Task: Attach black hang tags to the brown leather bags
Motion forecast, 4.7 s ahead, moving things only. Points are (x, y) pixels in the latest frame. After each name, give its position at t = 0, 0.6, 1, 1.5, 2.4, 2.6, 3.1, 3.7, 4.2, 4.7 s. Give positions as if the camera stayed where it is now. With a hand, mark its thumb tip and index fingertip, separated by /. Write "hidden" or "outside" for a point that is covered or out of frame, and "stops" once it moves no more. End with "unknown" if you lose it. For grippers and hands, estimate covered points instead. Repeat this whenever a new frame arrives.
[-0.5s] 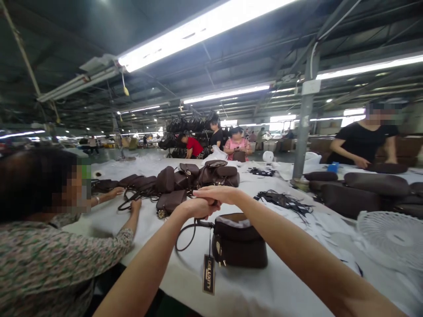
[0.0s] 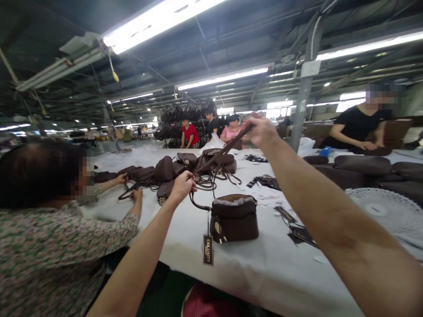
left hand: (195, 180)/(194, 179) (212, 169)/(209, 171) (206, 174)/(206, 184) (178, 181)/(177, 180) unknown
right hand: (246, 122)/(250, 116) (217, 175)/(216, 175) (220, 169)/(221, 174) (257, 193)/(263, 200) (207, 175)/(214, 182) (206, 173)/(216, 182) (224, 179)/(232, 184) (220, 192)/(225, 197) (224, 180)/(228, 185) (223, 183)/(220, 180)

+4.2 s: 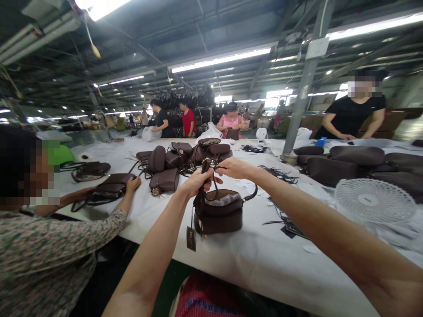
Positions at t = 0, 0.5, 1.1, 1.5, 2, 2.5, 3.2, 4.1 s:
white paper strip: hidden hidden hidden hidden hidden hidden (254, 202) (214, 192)
left hand: (215, 169)/(212, 176) (219, 188)/(216, 183) (211, 180)/(205, 182) (211, 179)/(205, 183) (212, 181)/(207, 183) (213, 181)/(207, 183) (210, 182)/(206, 184) (213, 184)/(201, 169)
right hand: (217, 171)/(222, 177) (216, 175)/(213, 172) (275, 196)/(275, 198) (270, 195)/(266, 197) (281, 236)/(280, 240) unknown

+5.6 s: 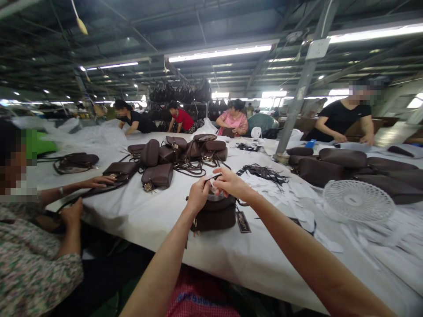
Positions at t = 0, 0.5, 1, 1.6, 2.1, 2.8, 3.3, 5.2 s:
white paper strip: (214, 186) (213, 187) (213, 188) (215, 183) (214, 181) (211, 173) hidden hidden
left hand: (210, 182)/(213, 183) (211, 184)/(214, 186) (209, 186)/(214, 187) (212, 188)/(215, 190) (212, 187)/(214, 191) (215, 181)/(209, 188) (217, 193)/(218, 189) (218, 211)/(217, 214)
right hand: (213, 183)/(212, 175) (211, 184)/(212, 180) (215, 185)/(214, 183) (213, 183)/(212, 179) (214, 170)/(214, 173) (206, 155)/(206, 156) (216, 181)/(217, 180) (219, 205)/(214, 209)

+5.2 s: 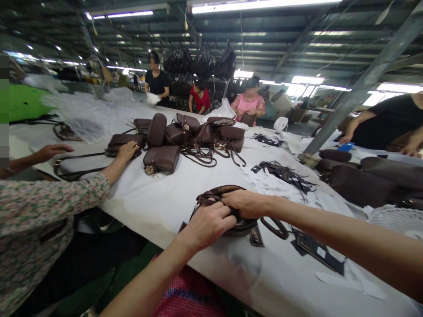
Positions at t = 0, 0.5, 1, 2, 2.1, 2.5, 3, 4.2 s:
brown leather bag with strap: (226, 214) (232, 210) (235, 210) (233, 214) (231, 216) (235, 218) (232, 214) (242, 221)
left hand: (231, 222)/(228, 224) (230, 219)/(229, 220) (224, 219)/(223, 212) (216, 181)/(217, 183) (217, 180)/(218, 182) (226, 180)/(220, 175) (219, 178)/(209, 185) (262, 207)/(264, 201)

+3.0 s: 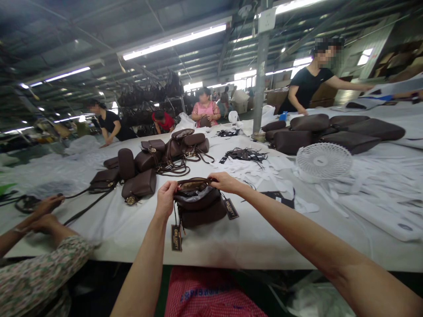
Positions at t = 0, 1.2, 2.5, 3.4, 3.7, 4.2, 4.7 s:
brown leather bag with strap: (200, 204) (206, 205) (205, 206) (211, 204) (217, 207) (214, 215) (212, 215)
left hand: (177, 182)/(175, 190) (217, 188)/(217, 184) (216, 187)/(220, 187) (196, 195)/(194, 200) (194, 201)/(191, 206) (194, 202)/(193, 200) (192, 204)/(194, 200)
right hand: (210, 184)/(207, 184) (220, 180)/(221, 172) (212, 200)/(214, 190) (219, 198)/(221, 194) (230, 196)/(233, 193) (233, 191)/(226, 186) (230, 189)/(224, 183)

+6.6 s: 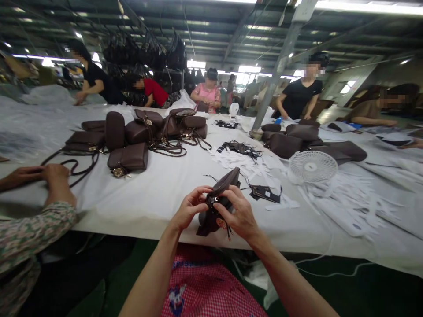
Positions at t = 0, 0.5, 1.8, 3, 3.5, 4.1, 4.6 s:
brown leather bag with strap: (217, 204) (223, 202) (224, 202) (230, 194) (228, 194) (229, 198) (225, 199)
left hand: (208, 207)/(210, 193) (217, 204)/(216, 195) (219, 203)/(221, 194) (226, 202)/(227, 192) (225, 201)/(222, 190) (228, 203)/(222, 190) (225, 199)/(218, 186)
right hand: (217, 202)/(217, 198) (225, 201)/(224, 199) (224, 196)/(222, 197) (242, 187)/(235, 189) (224, 189)/(225, 195) (229, 196)/(226, 197) (230, 184)/(225, 187)

